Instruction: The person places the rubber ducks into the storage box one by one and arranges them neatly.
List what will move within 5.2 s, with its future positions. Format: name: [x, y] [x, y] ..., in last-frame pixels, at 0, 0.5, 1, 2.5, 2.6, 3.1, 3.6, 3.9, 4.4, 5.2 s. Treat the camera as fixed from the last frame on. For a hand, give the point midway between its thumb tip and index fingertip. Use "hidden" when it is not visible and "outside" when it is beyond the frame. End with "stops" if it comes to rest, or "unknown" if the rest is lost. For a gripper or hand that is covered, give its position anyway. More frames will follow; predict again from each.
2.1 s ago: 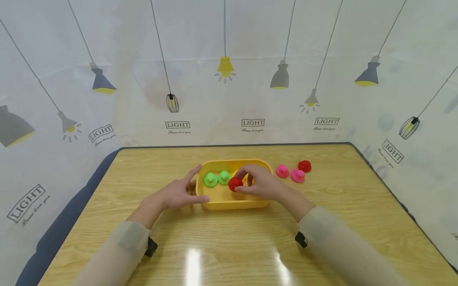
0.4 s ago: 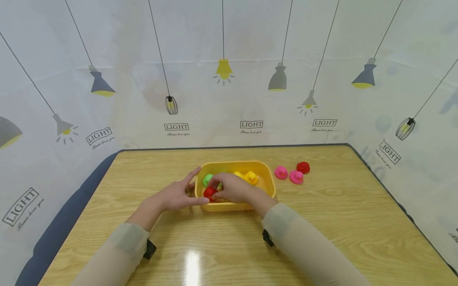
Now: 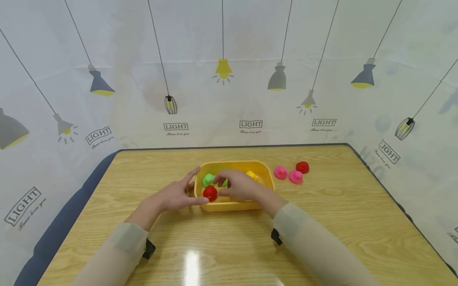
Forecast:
red rubber duck: [302, 167] [302, 167] [302, 167] [302, 167] [302, 167] [304, 168] [304, 167] [306, 169] [304, 166] [264, 176]
right hand: [217, 187] [242, 183] [278, 184] [300, 164] [299, 163] [300, 165] [300, 166] [302, 168] [300, 166] [263, 177]

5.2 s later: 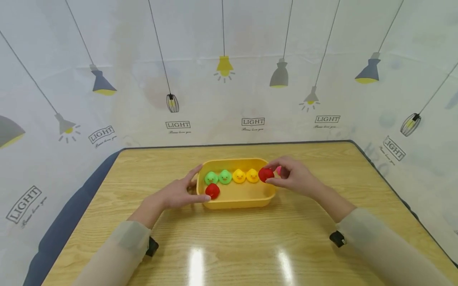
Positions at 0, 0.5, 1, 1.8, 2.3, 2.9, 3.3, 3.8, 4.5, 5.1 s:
red rubber duck: [266, 174] [243, 180] [230, 186] [228, 190] stops
right hand: [265, 175] [244, 180] [231, 186] [228, 189] [228, 187] [229, 186] [243, 180] [276, 177] [300, 168] [297, 172]

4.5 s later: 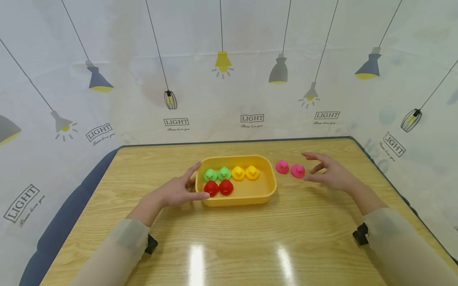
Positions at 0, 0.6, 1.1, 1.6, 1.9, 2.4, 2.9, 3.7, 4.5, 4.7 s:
pink rubber duck: [298, 171] [298, 170] [298, 171] [299, 172] [299, 172] [294, 171] [276, 168] [250, 175] [241, 182] [240, 183]
right hand: [300, 164] [296, 169] [296, 170] [297, 171] [297, 171] [291, 170] [275, 168] [250, 175] [242, 180] [242, 182]

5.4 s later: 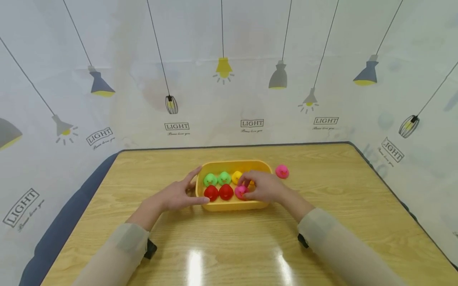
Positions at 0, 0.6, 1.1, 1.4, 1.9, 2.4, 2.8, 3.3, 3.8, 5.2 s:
right hand: [241, 190] [241, 189] [240, 189] [240, 187] [256, 175] [287, 172] [294, 173] [289, 171] [280, 170] [279, 172]

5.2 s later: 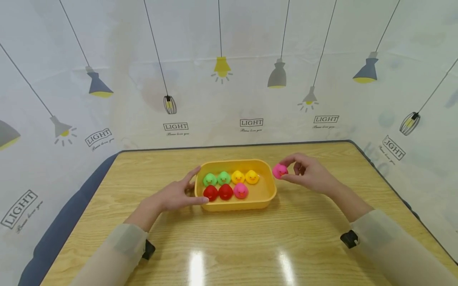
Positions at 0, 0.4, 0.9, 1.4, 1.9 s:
pink rubber duck: [280, 171] [267, 176] [257, 186] [256, 190] [255, 190]
right hand: [278, 171] [266, 176] [257, 184] [256, 188] [255, 189]

